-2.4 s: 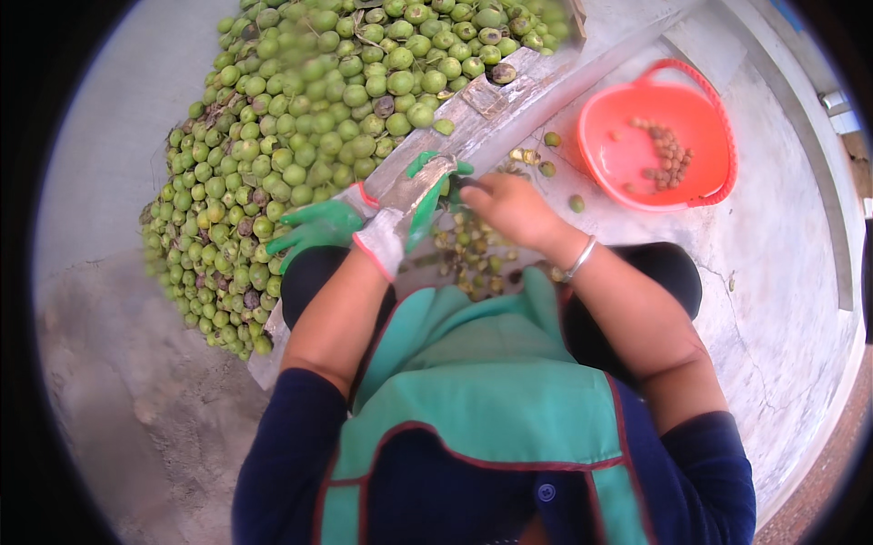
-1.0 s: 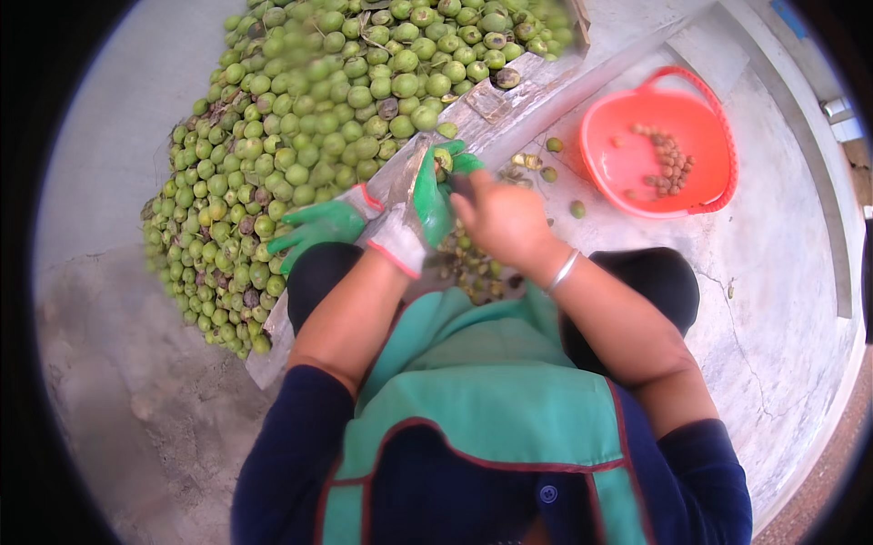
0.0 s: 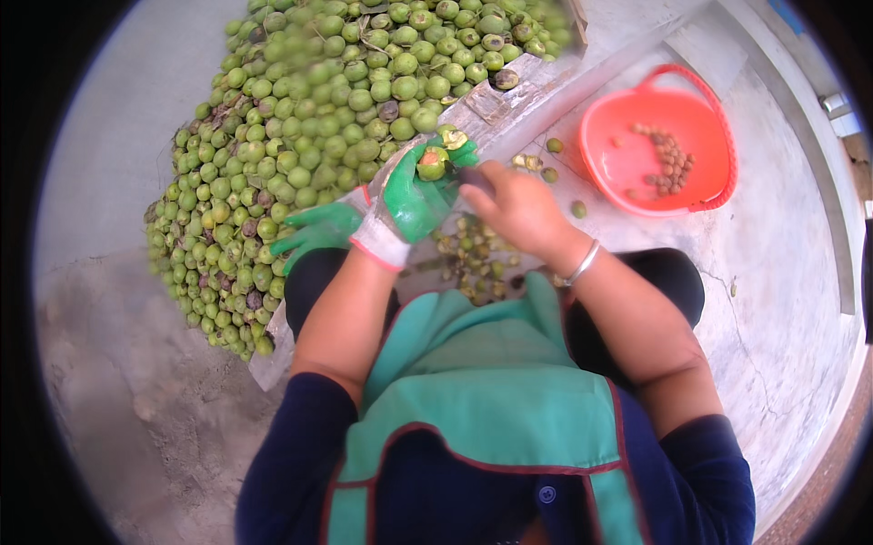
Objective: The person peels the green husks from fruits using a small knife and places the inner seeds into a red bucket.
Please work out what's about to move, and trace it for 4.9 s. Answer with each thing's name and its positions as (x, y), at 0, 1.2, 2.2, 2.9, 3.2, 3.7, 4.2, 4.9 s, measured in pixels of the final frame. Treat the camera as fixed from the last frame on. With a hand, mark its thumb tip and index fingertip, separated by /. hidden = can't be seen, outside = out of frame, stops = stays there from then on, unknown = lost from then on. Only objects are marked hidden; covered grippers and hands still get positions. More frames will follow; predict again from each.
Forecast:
small curved knife with dark handle: (467, 176) (492, 158) (499, 164) (530, 145) (515, 153) (503, 158) (566, 137) (535, 153)
green husked fruit: (432, 163) (449, 161) hidden (479, 162) (479, 165) (509, 149) (534, 137) hidden
left hand: (422, 143)/(453, 137) (438, 147)/(470, 138) (458, 178)/(462, 160) (464, 160)/(479, 149) (447, 153)/(467, 145) (473, 173)/(476, 158) (483, 184)/(469, 160) (459, 191)/(446, 162)
right hand: (466, 192)/(484, 184) (460, 182)/(479, 179) (472, 188)/(489, 177) (486, 171)/(491, 153) (484, 175)/(482, 153) (479, 187)/(490, 159) (544, 137)/(539, 128) (516, 158)/(514, 151)

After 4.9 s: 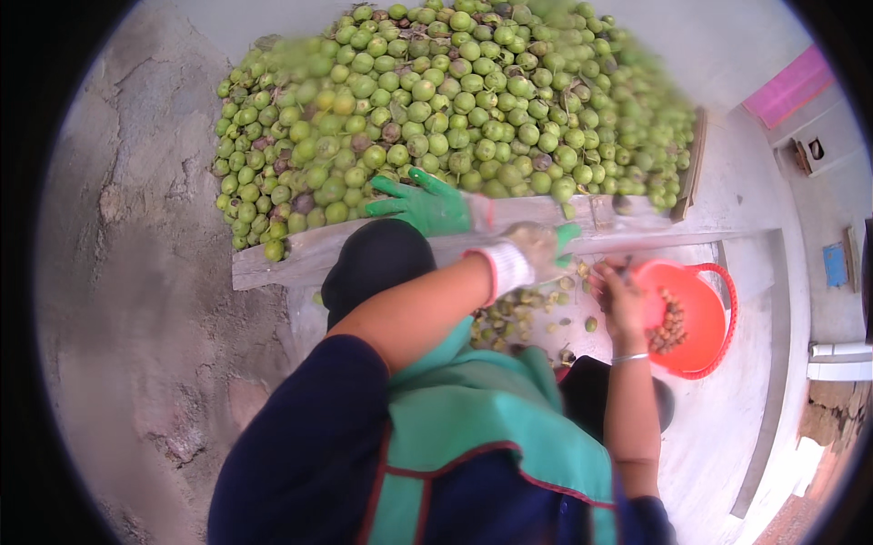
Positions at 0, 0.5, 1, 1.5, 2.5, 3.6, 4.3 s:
small curved knife with dark handle: (623, 277) (521, 246) (362, 154) (348, 153) (382, 144) (612, 272) (585, 272)
green husked fruit: hidden hidden hidden hidden hidden (587, 247) (558, 244)
left hand: (574, 266)/(571, 237) (363, 150)/(352, 137) (265, 144)/(253, 136) (264, 147)/(262, 135) (246, 141)/(233, 140) (597, 237)/(605, 232) (556, 248)/(583, 227)
right hand: (611, 271)/(609, 263) (509, 241)/(506, 235) (345, 164)/(349, 160) (332, 166)/(335, 162) (362, 158)/(369, 150) (603, 282)/(614, 273) (577, 280)/(590, 279)

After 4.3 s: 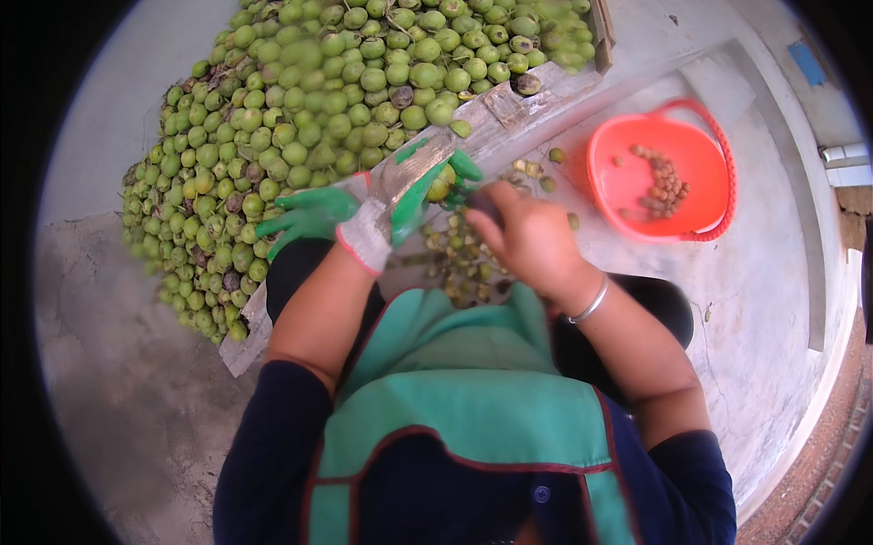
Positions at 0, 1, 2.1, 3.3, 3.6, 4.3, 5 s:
small curved knife with dark handle: (479, 200) (480, 191) (628, 202) (326, 189) (295, 199) (307, 201) (337, 199)
left hand: (441, 187)/(456, 146) (423, 134)/(456, 142) (519, 197)/(498, 183) (195, 295)/(194, 293) (212, 295)/(208, 291) (194, 320)/(194, 325) (189, 298)/(187, 297)
right hand: (469, 217)/(492, 203) (483, 203)/(494, 185) (624, 180)/(621, 181) (319, 209)/(327, 205) (291, 221)/(299, 216) (305, 219)/(306, 212) (334, 223)/(333, 217)

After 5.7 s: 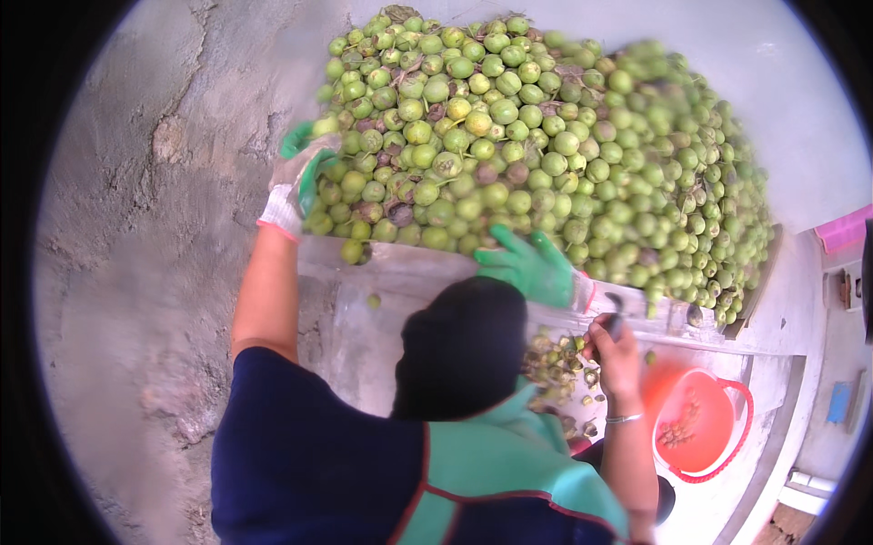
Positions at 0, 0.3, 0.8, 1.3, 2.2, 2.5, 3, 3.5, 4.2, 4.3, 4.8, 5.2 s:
small curved knife with dark handle: (612, 322) (671, 334) (681, 382) (665, 357) (666, 348) (687, 355) (678, 366) (672, 362) (658, 379) (656, 379) (669, 376) (673, 379)
green husked fruit: hidden (613, 217) (680, 339) (667, 326) (662, 322) (666, 328) (662, 329) (645, 335) (621, 344) (619, 345) (660, 349) (657, 349)
left hand: (321, 146)/(318, 132) (591, 230)/(623, 214) (688, 326)/(696, 333) (677, 310)/(681, 321) (662, 304)/(666, 316) (677, 308)/(682, 331) (664, 311)/(681, 335) (664, 351)/(665, 336) (630, 336)/(637, 322) (629, 335)/(634, 322) (659, 362)/(676, 344) (674, 333)/(672, 338)
right hand: (590, 324)/(592, 321) (656, 341)/(669, 324) (671, 391)/(679, 381) (657, 364)/(663, 366) (661, 355)/(663, 359) (679, 356)/(674, 365) (666, 358)/(653, 357) (657, 361)/(662, 353) (654, 382)/(655, 383) (651, 383)/(653, 383) (662, 382)/(663, 377) (667, 383)/(668, 381)

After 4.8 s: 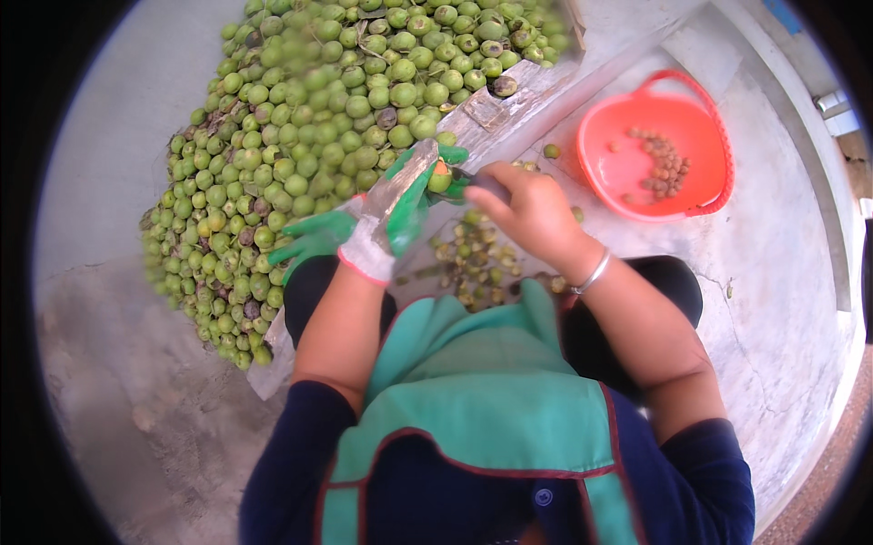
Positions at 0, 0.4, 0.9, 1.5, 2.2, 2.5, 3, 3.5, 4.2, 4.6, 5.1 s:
small curved knife with dark handle: (480, 180) (486, 178) (463, 178) (473, 188) (490, 194) (541, 150) (556, 136) (474, 160) (487, 159) (444, 155) (486, 169)
green husked fruit: (438, 176) (446, 175) (442, 173) (434, 187) (486, 178) (508, 175) hidden hidden hidden hidden hidden
brownish-green husked fruit: hidden hidden hidden hidden hidden hidden hidden hidden (205, 86) (405, 160) (414, 159)
left hand: (452, 185)/(454, 149) (432, 148)/(457, 146) (425, 152)/(461, 148) (417, 139)/(455, 136) (462, 167)/(480, 162) (478, 167)/(478, 167) (472, 172)/(465, 165) (222, 107)/(221, 110) (194, 109)/(203, 104) (403, 204)/(406, 188) (441, 161)/(461, 145)
right hand: (471, 198)/(483, 186) (474, 193)/(492, 183) (454, 195)/(475, 182) (465, 205)/(488, 190) (474, 211)/(482, 191) (511, 172)/(517, 167) (544, 146)/(549, 138) (453, 181)/(458, 174) (462, 179)/(470, 171) (418, 186)/(420, 136) (471, 184)/(480, 145)

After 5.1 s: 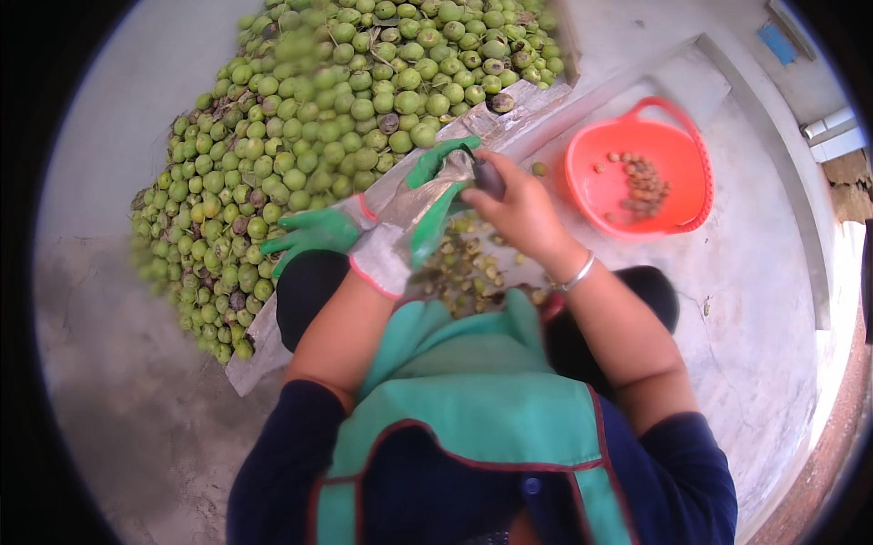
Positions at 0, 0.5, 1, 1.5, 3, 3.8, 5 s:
small curved knife with dark handle: (486, 174) (467, 177) (452, 188) (469, 164) (526, 146) (535, 318) (302, 150)
brownish-green husked fruit: (420, 159) (428, 159) (439, 165) (436, 159) hidden hidden hidden
left hand: (446, 164)/(464, 151) (406, 147)/(441, 134) (424, 152)/(446, 150) (417, 154)/(444, 141) (454, 187)/(448, 164) (432, 256)/(439, 229) (265, 180)/(264, 158)
right hand: (471, 188)/(481, 153) (459, 189)/(471, 178) (445, 197)/(457, 187) (468, 167)/(476, 190) (504, 166)/(517, 163) (536, 327)/(539, 323) (292, 177)/(297, 170)

